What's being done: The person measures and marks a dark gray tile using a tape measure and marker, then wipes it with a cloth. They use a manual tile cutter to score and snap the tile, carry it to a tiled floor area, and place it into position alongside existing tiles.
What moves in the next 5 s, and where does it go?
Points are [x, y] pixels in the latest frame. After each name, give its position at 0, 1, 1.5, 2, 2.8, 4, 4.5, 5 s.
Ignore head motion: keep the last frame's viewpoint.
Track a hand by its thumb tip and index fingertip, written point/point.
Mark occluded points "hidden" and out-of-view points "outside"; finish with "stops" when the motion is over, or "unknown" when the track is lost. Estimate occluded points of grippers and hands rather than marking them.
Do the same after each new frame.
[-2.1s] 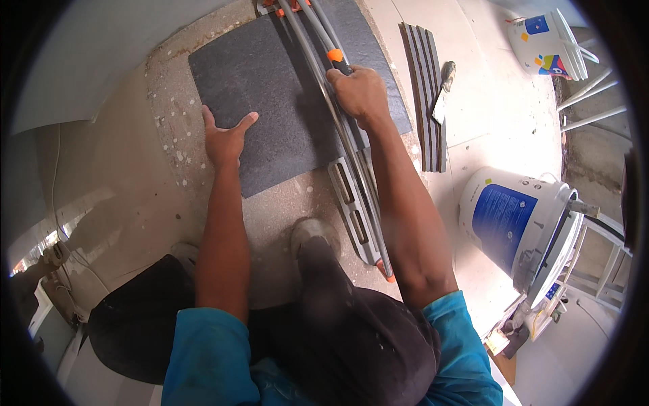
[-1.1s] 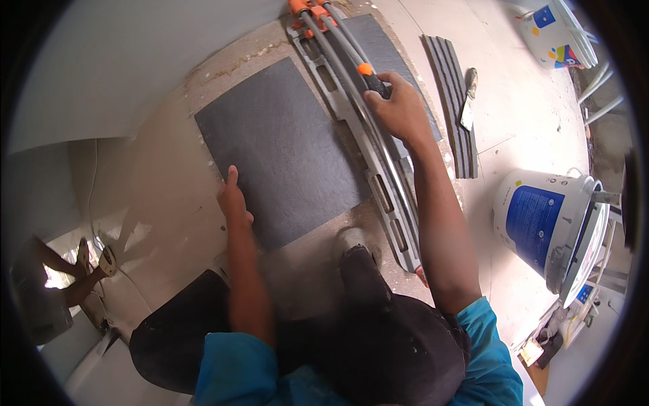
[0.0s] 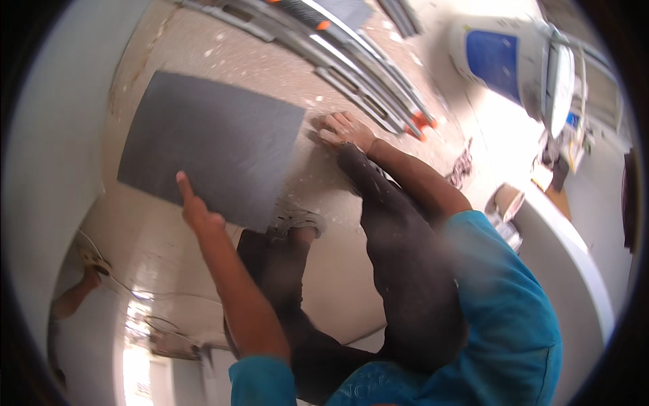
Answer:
dark gray tile: [211, 147] [313, 244] [331, 258] [295, 315] [270, 371] [281, 358] [240, 377] [195, 374]
green and black tape measure: hidden [432, 195] [434, 186] [428, 273] hidden [149, 368] [149, 381] [124, 368]
black and white marker: hidden [419, 210] [447, 188] hidden hidden [155, 358] [142, 371] [121, 364]
left hand: [178, 174]/[197, 181] [317, 269]/[292, 271] [326, 275]/[305, 275] [285, 349]/[274, 341] [293, 377]/[291, 373] [291, 362]/[300, 360] [243, 380]/[251, 381] [198, 378]/[206, 379]
right hand: [331, 141]/[323, 133] [413, 213]/[413, 216] [432, 179]/[432, 187] [434, 293]/[435, 267] [391, 341]/[394, 317] [158, 368]/[155, 355] [151, 378]/[149, 371] [127, 370]/[124, 362]

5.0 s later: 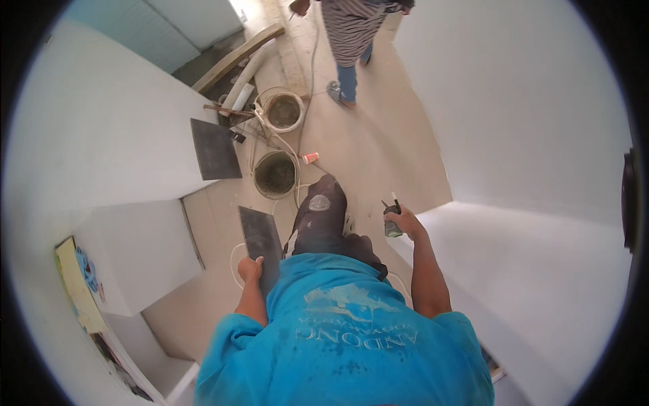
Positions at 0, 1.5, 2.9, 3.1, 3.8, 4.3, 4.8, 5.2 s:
dark gray tile: [262, 242] [268, 90] [134, 47] [122, 55] [97, 91] [103, 112] [100, 123] [99, 120]
green and black tape measure: [392, 221] outside outside outside [108, 15] [118, 7] outside [107, 26]
black and white marker: [396, 201] outside outside [157, 4] [102, 17] [112, 10] [123, 2] [106, 35]
left hand: [263, 259]/[252, 263] [279, 91]/[274, 101] [137, 43]/[137, 49] [126, 51]/[126, 56] [101, 85]/[104, 91] [107, 104]/[111, 108] [103, 115]/[106, 116] [103, 106]/[106, 108]
right hand: [387, 218]/[388, 213] outside outside [157, 3]/[159, 6] [103, 20]/[106, 21] [112, 11]/[115, 13] [123, 1]/[127, 2] [118, 18]/[121, 18]

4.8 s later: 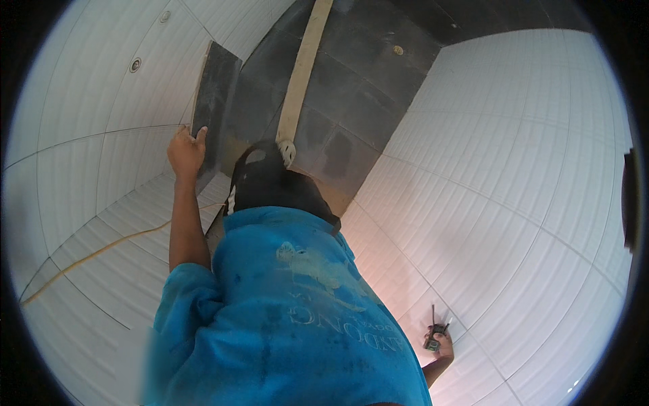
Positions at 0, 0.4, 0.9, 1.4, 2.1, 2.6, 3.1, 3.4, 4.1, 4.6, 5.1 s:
dark gray tile: [214, 107] [236, 104] [238, 148] [271, 228] [317, 299] [286, 264] [272, 217] [261, 210] [261, 202] [248, 204] [239, 190]
green and black tape measure: [434, 338] [450, 280] [460, 177] [472, 136] [380, 108] [295, 150] [268, 155] [268, 156] [257, 156] stops
black and white marker: [447, 325] [458, 253] [454, 149] [446, 96] [352, 75] [290, 121] [271, 140] [271, 144] [303, 144] stops
left hand: [204, 129]/[191, 135] [229, 138]/[216, 141] [246, 189]/[238, 194] [297, 256]/[293, 259] [347, 310]/[345, 314] [308, 283]/[298, 281] [285, 227]/[276, 222] [273, 208]/[268, 209] [265, 198]/[261, 200] [257, 193]/[255, 195] [252, 226]/[250, 227]
right hand: [433, 335]/[433, 327] [438, 297]/[437, 290] [454, 176]/[453, 164] [462, 131]/[457, 113] [373, 109]/[362, 85] [300, 145]/[285, 125] [280, 147]/[265, 143] [278, 146]/[265, 146] [263, 156]/[250, 152] [265, 190]/[257, 188] [242, 186]/[239, 179]

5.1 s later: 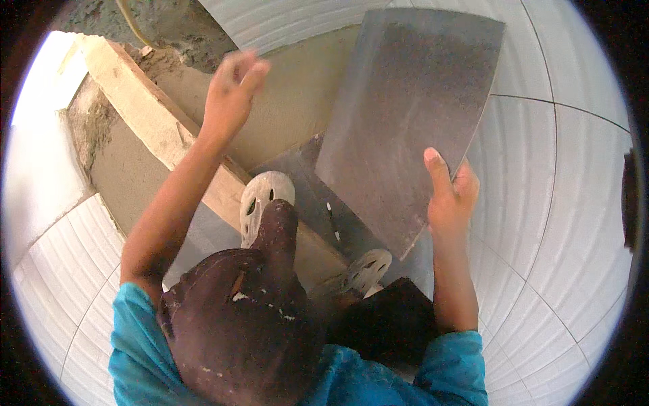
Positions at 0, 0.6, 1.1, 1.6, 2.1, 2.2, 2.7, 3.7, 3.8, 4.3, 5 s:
dark gray tile: [411, 122] [396, 122] [354, 102] [359, 83] [362, 83] [360, 83] [359, 90] [357, 90] [357, 89] [350, 89] [345, 87]
left hand: [268, 72]/[264, 65] [294, 128]/[301, 141] [256, 97]/[262, 105] [267, 79]/[271, 86] [276, 79]/[278, 87] [276, 78]/[278, 86] [271, 81]/[270, 90] [274, 81]/[270, 95] [276, 80]/[273, 94] [277, 84]/[274, 98] [276, 85]/[266, 79]
right hand: [432, 151]/[435, 147] [380, 166]/[385, 163] [362, 145]/[370, 149] [359, 126]/[369, 130] [360, 127]/[368, 129] [360, 129]/[367, 130] [354, 132]/[359, 131] [357, 131]/[360, 129] [361, 131]/[363, 128] [355, 135]/[358, 131] [364, 184]/[368, 180]

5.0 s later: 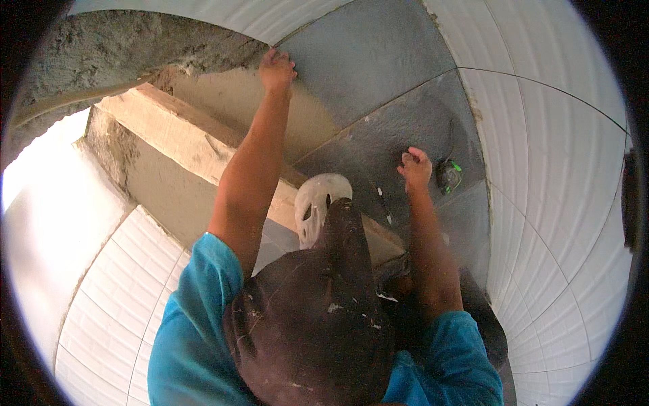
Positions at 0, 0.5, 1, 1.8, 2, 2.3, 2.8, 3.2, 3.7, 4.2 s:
dark gray tile: [365, 53] [374, 49] [398, 59] [402, 67] [393, 76] [393, 73] [391, 72] [368, 94] stops
left hand: [287, 58]/[275, 53] [273, 54]/[269, 47] [332, 55]/[314, 28] [377, 61]/[386, 30] [367, 74]/[381, 44] [362, 87]/[376, 56] [362, 75]/[372, 51] [321, 84]/[319, 84] [321, 116]/[324, 118] [324, 116]/[316, 124]
right hand: [403, 155]/[407, 149] [392, 165]/[398, 161] [397, 181]/[404, 177] [410, 203]/[415, 201] [414, 200]/[419, 198] [408, 197]/[413, 194] [410, 186]/[417, 183] [406, 192]/[411, 192] [428, 154]/[430, 153] [392, 189]/[403, 182]

